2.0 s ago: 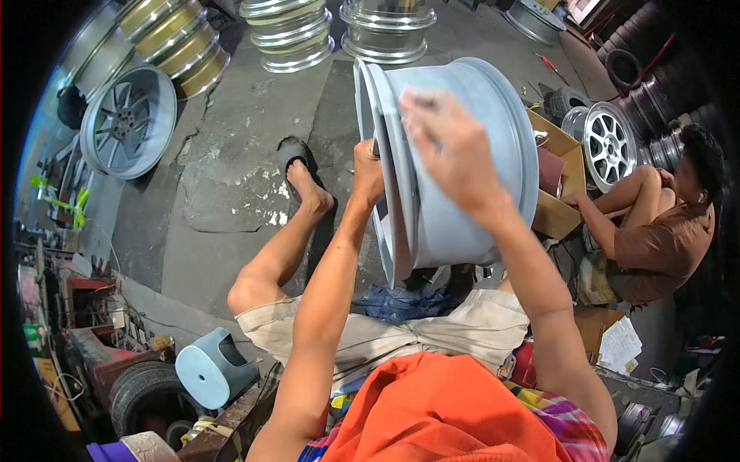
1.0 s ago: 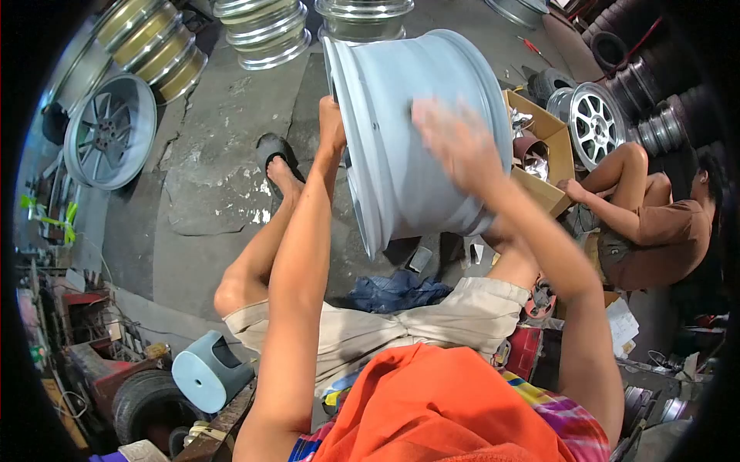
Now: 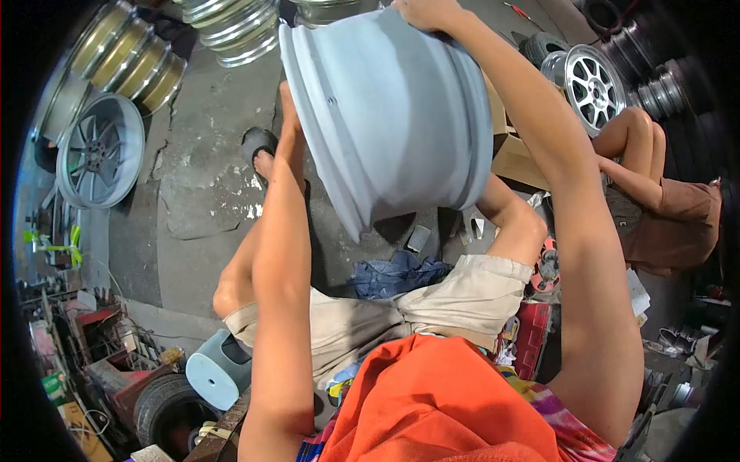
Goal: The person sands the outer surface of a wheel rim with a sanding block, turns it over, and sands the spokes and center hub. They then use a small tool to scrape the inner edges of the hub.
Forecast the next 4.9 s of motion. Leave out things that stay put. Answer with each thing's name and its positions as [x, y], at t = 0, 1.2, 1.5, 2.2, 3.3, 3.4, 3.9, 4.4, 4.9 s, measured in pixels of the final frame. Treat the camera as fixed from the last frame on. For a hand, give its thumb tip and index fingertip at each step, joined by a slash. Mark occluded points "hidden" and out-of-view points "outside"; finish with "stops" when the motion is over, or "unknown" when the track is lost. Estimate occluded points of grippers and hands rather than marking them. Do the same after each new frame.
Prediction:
gray primed wheel rim: [387, 118] [371, 83] [372, 81] [392, 143] [371, 88] [370, 87] [378, 87] [373, 80] [371, 92]
small dark sanding block: hidden [442, 167] [447, 167] [486, 194] [381, 0] [343, 5] [418, 38] [375, 147] outside
left hand: [317, 69]/[328, 76] [344, 165]/[339, 158] [336, 169]/[336, 164] [283, 179]/[294, 174] [289, 47]/[285, 51] [288, 41]/[286, 45] [318, 57]/[291, 58] [313, 37]/[289, 41] [309, 54]/[285, 53]
right hand: [398, 16]/[404, 13] [439, 158]/[442, 156] [444, 160]/[448, 167] [479, 212]/[485, 187] [374, 2]/[384, 4] [339, 6]/[347, 9] [421, 66]/[417, 43] [387, 175]/[379, 158] [401, 17]/[403, 13]

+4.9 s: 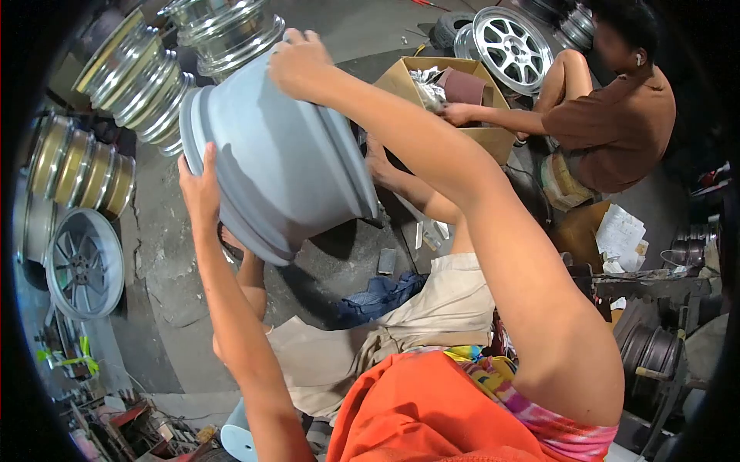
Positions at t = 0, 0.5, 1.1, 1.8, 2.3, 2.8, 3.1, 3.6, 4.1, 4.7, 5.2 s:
gray primed wheel rim: [277, 152] [277, 151] [271, 159] [277, 156] [283, 165] [288, 176] [287, 179] [287, 185] [287, 182] [287, 169] [282, 159]
small dark sanding block: [281, 51] [318, 93] [310, 154] [244, 117] [276, 124] [282, 134] [281, 139] [278, 142] [274, 132] [276, 118] [274, 120]
left hand: [211, 144]/[196, 146] [211, 147]/[199, 151] [207, 164]/[203, 161] [196, 185]/[204, 175] [199, 192]/[205, 180] [205, 202]/[209, 187] [207, 206]/[209, 189] [208, 209]/[212, 193] [202, 193]/[207, 180] [200, 183]/[206, 173] [195, 169]/[196, 163]
right hand: [278, 72]/[280, 66] [330, 122]/[320, 104] [327, 174]/[315, 153] [248, 138]/[244, 120] [276, 154]/[273, 130] [284, 165]/[276, 139] [285, 169]/[277, 142] [284, 173]/[276, 147] [278, 159]/[271, 133] [276, 150]/[272, 123] [282, 147]/[274, 123]

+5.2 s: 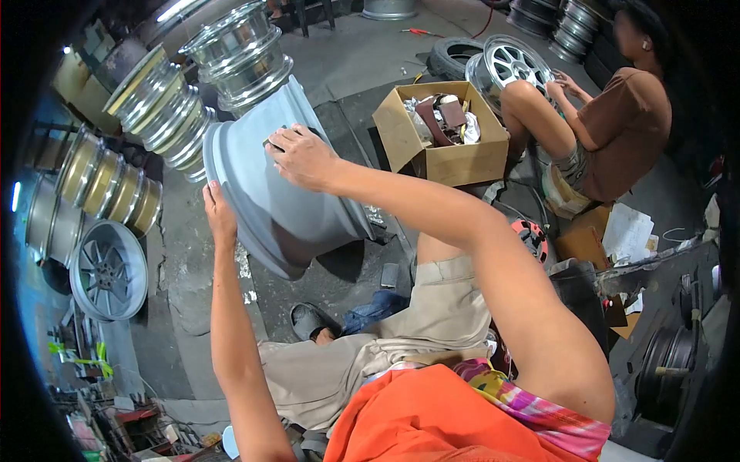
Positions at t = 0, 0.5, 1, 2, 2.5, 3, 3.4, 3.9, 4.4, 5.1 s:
gray primed wheel rim: [284, 178] [282, 168] [292, 160] stops
small dark sanding block: [273, 143] [378, 62] [385, 106] [358, 124] [463, 92] [419, 138] [403, 155] [404, 161] [401, 162] [432, 109]
left hand: [212, 182]/[215, 179] [207, 172]/[212, 170] [214, 155]/[222, 157] [233, 163]/[222, 167] [232, 161]/[220, 166] [231, 159]/[218, 164] [233, 157]/[219, 165] stops
right hand: [280, 164]/[272, 146] [379, 63]/[374, 51] [391, 100]/[384, 98] [353, 121]/[357, 126] [459, 84]/[462, 83] [414, 131]/[417, 132] [396, 146]/[401, 147] [400, 154]/[401, 154] [401, 157]/[406, 159] [433, 105]/[434, 105]

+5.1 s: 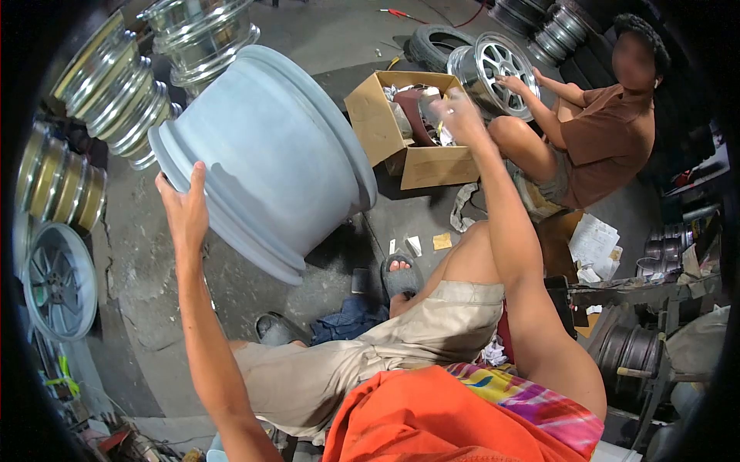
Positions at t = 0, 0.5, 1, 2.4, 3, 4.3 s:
small dark sanding block: [432, 110] [448, 123] [425, 141] [411, 154] [411, 155] [380, 164]
left hand: [197, 162]/[171, 164] [200, 164]/[171, 166] [196, 160]/[169, 164] [197, 161]/[170, 164] [197, 163]/[172, 164] [481, 407]/[479, 404]
right hand: [435, 106]/[434, 105] [452, 118]/[453, 117] [426, 136]/[431, 135] [412, 147]/[417, 151] [412, 149]/[416, 152] [377, 156]/[388, 163]

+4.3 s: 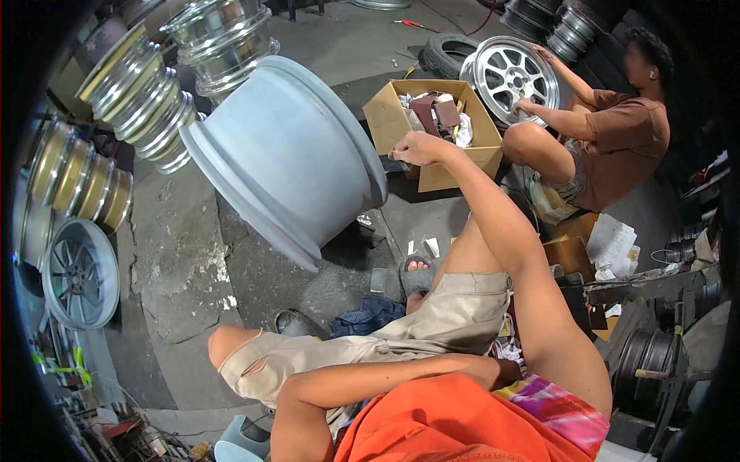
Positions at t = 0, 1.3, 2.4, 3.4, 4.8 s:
small dark sanding block: [394, 164] [345, 113] [238, 89] [230, 195] [255, 210]
left hand: [490, 400]/[489, 397] [198, 162]/[184, 169] [206, 179]/[225, 183] [193, 196]/[231, 173] [201, 173]/[242, 175]
right hand: [390, 156]/[401, 163] [349, 138]/[341, 117] [235, 98]/[239, 94] [237, 216]/[225, 201] [272, 229]/[256, 220]

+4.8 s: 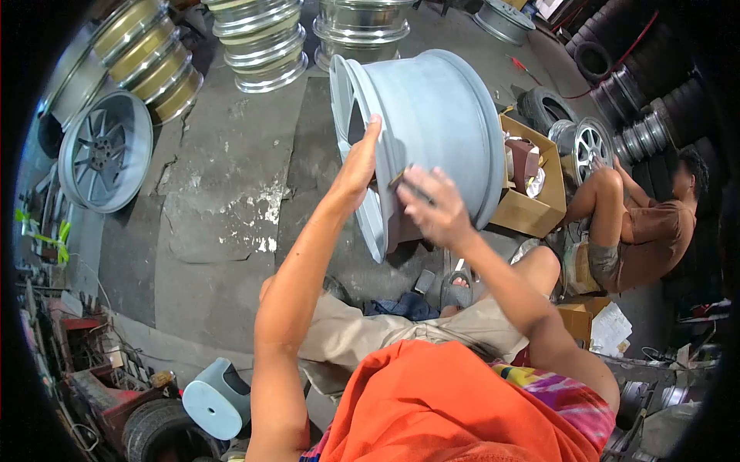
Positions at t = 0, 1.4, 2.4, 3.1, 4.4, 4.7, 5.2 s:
gray primed wheel rim: [416, 150] [417, 134] [431, 174] [417, 150] stops
small dark sanding block: [402, 180] [468, 214] [503, 204] [471, 143] [465, 105] [446, 162] [395, 134]
left hand: [371, 117]/[391, 139] [368, 97]/[351, 101] [365, 155]/[351, 195] [358, 89]/[355, 114] [355, 89]/[357, 119] stops
right hand: [411, 205]/[401, 189] [461, 222]/[462, 208] [505, 201]/[494, 200] [466, 163]/[471, 145] [457, 121]/[462, 104] [445, 189]/[447, 167] [391, 165]/[389, 143]

